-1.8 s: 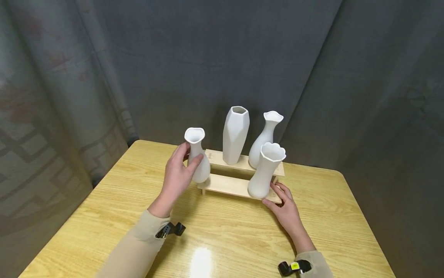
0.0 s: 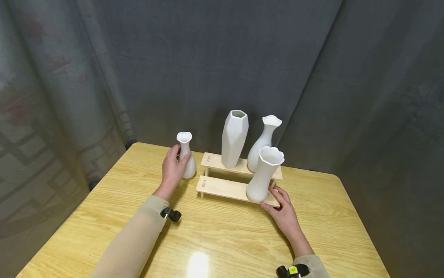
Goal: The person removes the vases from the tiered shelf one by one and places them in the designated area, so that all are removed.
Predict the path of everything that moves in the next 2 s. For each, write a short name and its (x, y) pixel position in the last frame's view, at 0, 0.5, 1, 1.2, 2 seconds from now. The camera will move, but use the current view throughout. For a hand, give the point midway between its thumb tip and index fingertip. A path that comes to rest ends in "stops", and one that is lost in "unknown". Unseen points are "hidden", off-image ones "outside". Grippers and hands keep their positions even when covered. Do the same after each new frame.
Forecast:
left hand: (188, 150) (188, 149) (185, 147) (181, 145) (203, 141)

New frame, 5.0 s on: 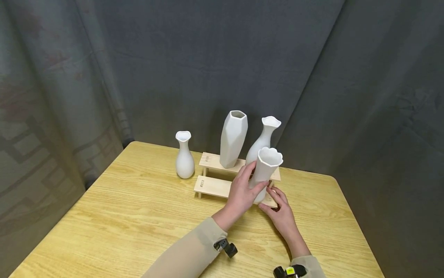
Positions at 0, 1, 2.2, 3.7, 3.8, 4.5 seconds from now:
white vase with wide scalloped rim: hidden (258, 173) (183, 166) (162, 152) stops

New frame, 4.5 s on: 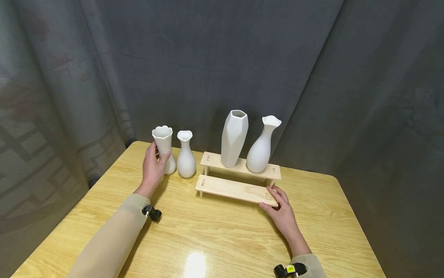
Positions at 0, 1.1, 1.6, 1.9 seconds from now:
left hand: (164, 147) (159, 145) (168, 137) (188, 137)

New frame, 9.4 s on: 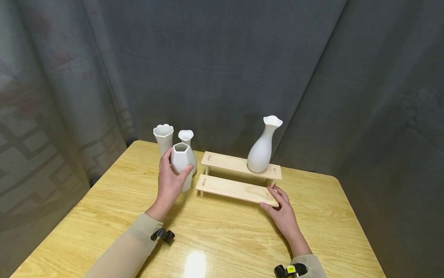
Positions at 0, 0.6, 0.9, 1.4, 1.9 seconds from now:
left hand: (183, 158) (182, 159) (182, 159) (182, 158) (179, 151)

